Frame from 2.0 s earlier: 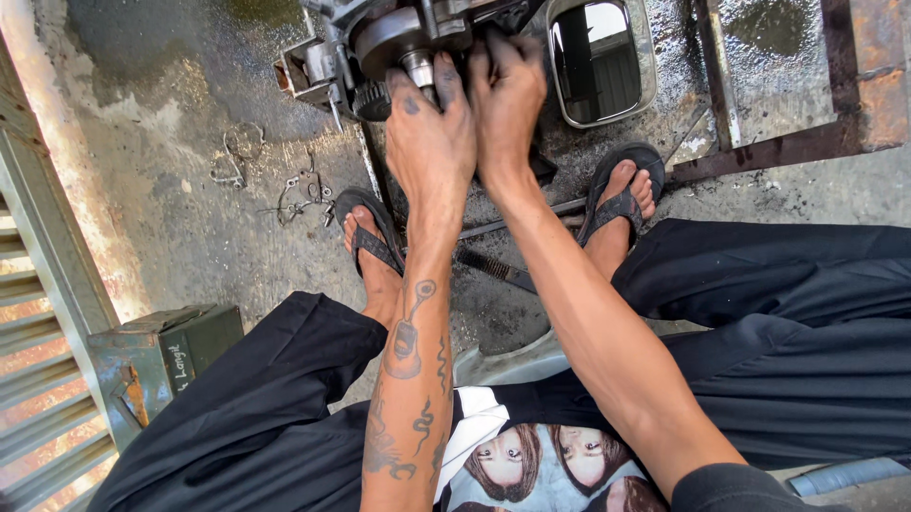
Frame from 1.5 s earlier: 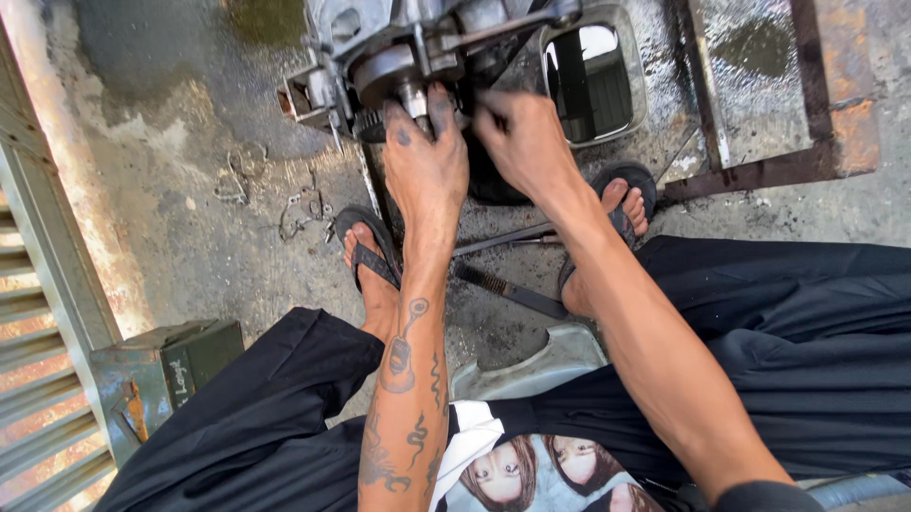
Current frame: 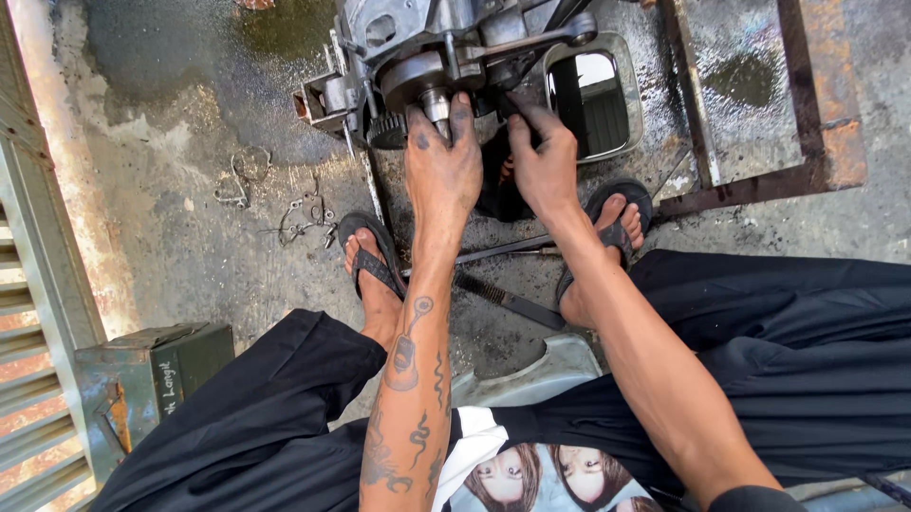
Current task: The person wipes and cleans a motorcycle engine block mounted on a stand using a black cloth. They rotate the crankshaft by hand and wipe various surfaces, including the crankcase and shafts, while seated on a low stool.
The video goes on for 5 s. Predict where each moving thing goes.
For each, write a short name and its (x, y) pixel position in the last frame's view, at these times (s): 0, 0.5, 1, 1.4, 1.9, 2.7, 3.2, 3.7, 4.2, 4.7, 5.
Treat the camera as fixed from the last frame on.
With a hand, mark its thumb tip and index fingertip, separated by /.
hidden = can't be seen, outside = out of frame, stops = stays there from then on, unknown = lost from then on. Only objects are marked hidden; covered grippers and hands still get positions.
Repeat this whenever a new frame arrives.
black cloth with orange print: (500, 178) (500, 178) (479, 166) (472, 233) (330, 235) hidden hidden outside (48, 237) outside outside
left hand: (459, 96)/(432, 111) (460, 97)/(435, 112) (460, 93)/(439, 116) (515, 192)/(503, 187) (482, 229)/(470, 210) (320, 125)/(300, 79) (298, 142)/(322, 128) (138, 210)/(179, 159) (93, 235)/(108, 216) (286, 99)/(308, 93) (334, 136)/(347, 105)
right hand: (518, 116)/(511, 93) (474, 126)/(496, 92) (495, 147)/(493, 108) (512, 203)/(494, 179) (546, 192)/(529, 187) (381, 94)/(391, 7) (444, 72)/outside outside outside outside outside

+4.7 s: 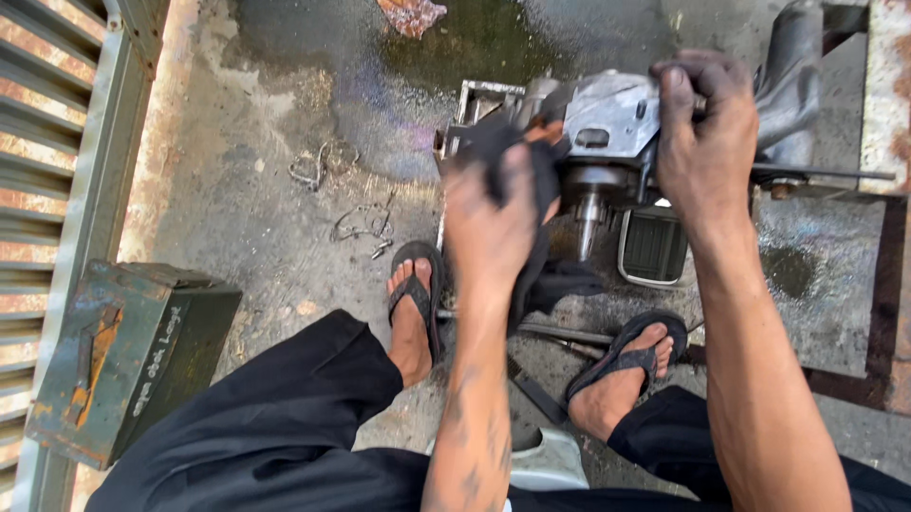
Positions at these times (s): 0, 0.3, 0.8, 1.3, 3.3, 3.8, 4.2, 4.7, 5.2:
black cloth with orange print: (530, 185) (527, 208) (524, 195) (529, 202) (423, 152) (377, 223) (384, 210) (406, 187) (393, 148)
left hand: (510, 164)/(512, 159) (521, 203)/(530, 178) (510, 173)/(524, 156) (513, 165)/(539, 134) (445, 170)/(454, 147) (442, 178)/(449, 163) (364, 202)/(390, 206) (462, 135)/(472, 114) (422, 116)/(425, 93)

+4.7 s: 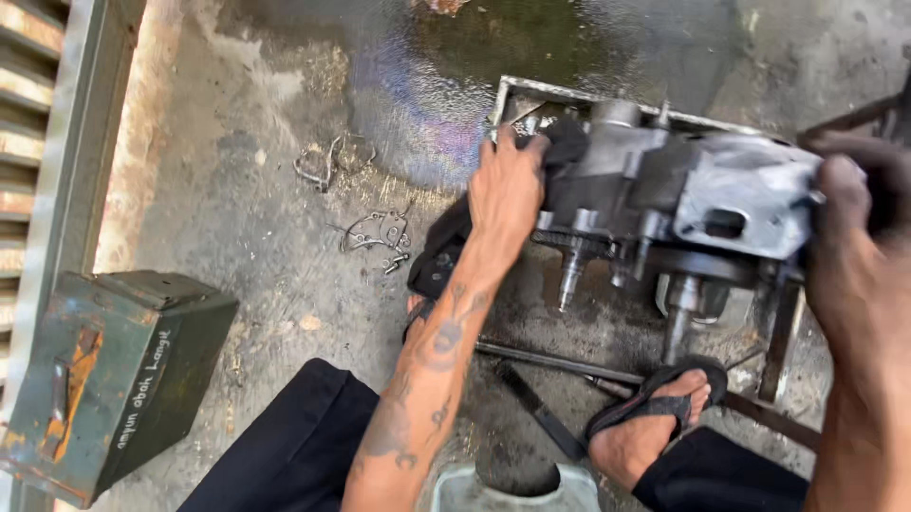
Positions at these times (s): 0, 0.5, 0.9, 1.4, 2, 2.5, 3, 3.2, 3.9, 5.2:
black cloth with orange print: (455, 235) (435, 179) (509, 190) (511, 341) (563, 391) (555, 428) stops
steel crankshaft with connecting rod: (695, 276) (695, 276) (695, 276) (695, 276) (695, 276) (695, 276) (723, 283) (710, 271) (736, 293) (706, 277)
left hand: (523, 166)/(538, 140) (481, 145)/(487, 115) (520, 200)/(512, 170) (546, 362)/(536, 350) (658, 428)/(631, 406) (698, 369)/(669, 327) (780, 333)/(739, 345) (750, 308)/(704, 324) (774, 320)/(726, 325) (728, 299)/(680, 314)
right hand: (841, 161)/(820, 149) (852, 170)/(839, 159) (856, 173)/(840, 164) outside (636, 367)/(605, 360) (617, 404)/(610, 388) outside/(882, 325) outside/(894, 334) outside outside

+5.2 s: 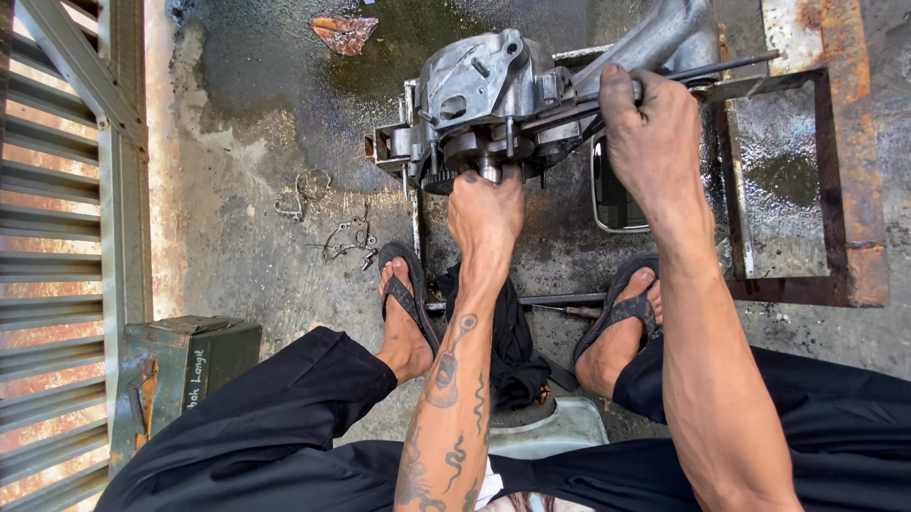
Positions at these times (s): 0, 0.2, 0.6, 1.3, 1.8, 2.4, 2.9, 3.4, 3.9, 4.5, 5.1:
left hand: (514, 165)/(504, 194) (511, 175)/(501, 196) (498, 180)/(490, 191) (504, 175)/(509, 198) (495, 184)/(509, 200) (494, 185)/(494, 201) (501, 210)/(514, 231) (502, 212)/(505, 235) (503, 211)/(506, 232) (502, 206)/(511, 229) (499, 206)/(512, 225)
right hand: (616, 66)/(624, 127) (624, 81)/(633, 135) (623, 99)/(609, 141) (623, 122)/(609, 125) (632, 138)/(643, 126) (626, 135)/(626, 106) (624, 153)/(622, 125) (626, 150)/(635, 137) (630, 145)/(634, 127) (632, 141)/(659, 127) (630, 139)/(642, 138)

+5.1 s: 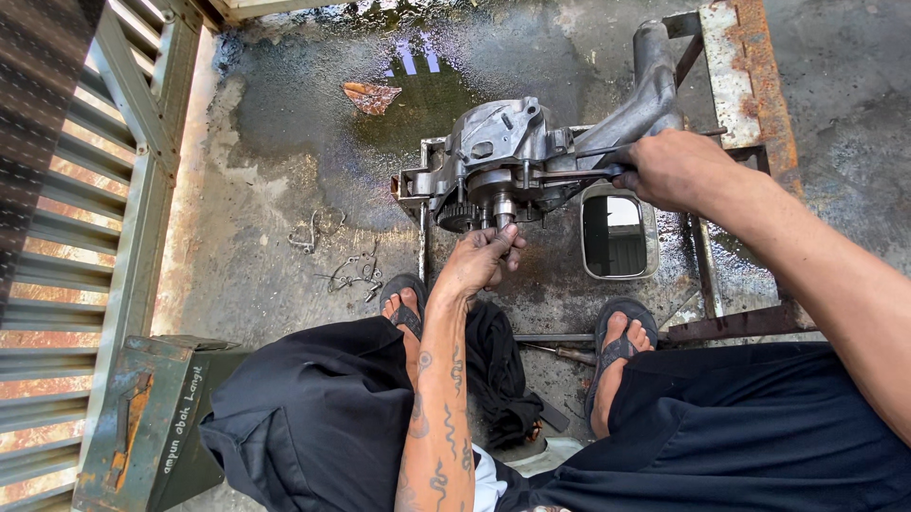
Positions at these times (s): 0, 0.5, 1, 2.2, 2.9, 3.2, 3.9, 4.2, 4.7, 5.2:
left hand: (513, 226)/(523, 244) (516, 228)/(523, 247) (518, 227)/(523, 247) (518, 225)/(526, 245) (518, 226)/(526, 245) (518, 225)/(526, 245) (518, 227)/(526, 245) (518, 225)/(526, 245) (518, 224)/(525, 244) (455, 204)/(461, 195)

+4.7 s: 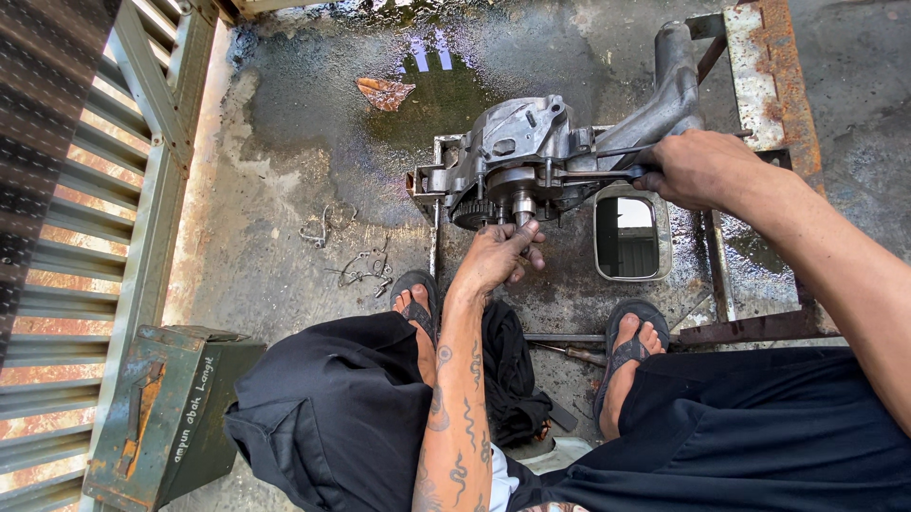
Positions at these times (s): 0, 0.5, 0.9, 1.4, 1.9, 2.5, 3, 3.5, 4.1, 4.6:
steel crankshaft with connecting rod: (520, 186) (519, 188) (519, 188) (520, 189) (521, 187) (519, 188) (517, 183) (516, 181) (519, 188) (533, 226)
left hand: (535, 221)/(542, 242) (473, 200)/(479, 191) (480, 200)/(483, 191) (483, 200)/(484, 190) (478, 221)/(473, 216) (461, 219)/(465, 204) (503, 207)/(493, 177) (509, 198)/(506, 181) (468, 157)/(469, 155) (453, 141)/(467, 136)
right hand: (641, 182)/(646, 171) (639, 183)/(649, 175) (643, 178)/(645, 167) (638, 163)/(653, 146) (634, 164)/(656, 148) (644, 175)/(657, 168) (637, 175)/(656, 157) (640, 164)/(655, 150) (625, 173)/(639, 149) (632, 180)/(624, 185)

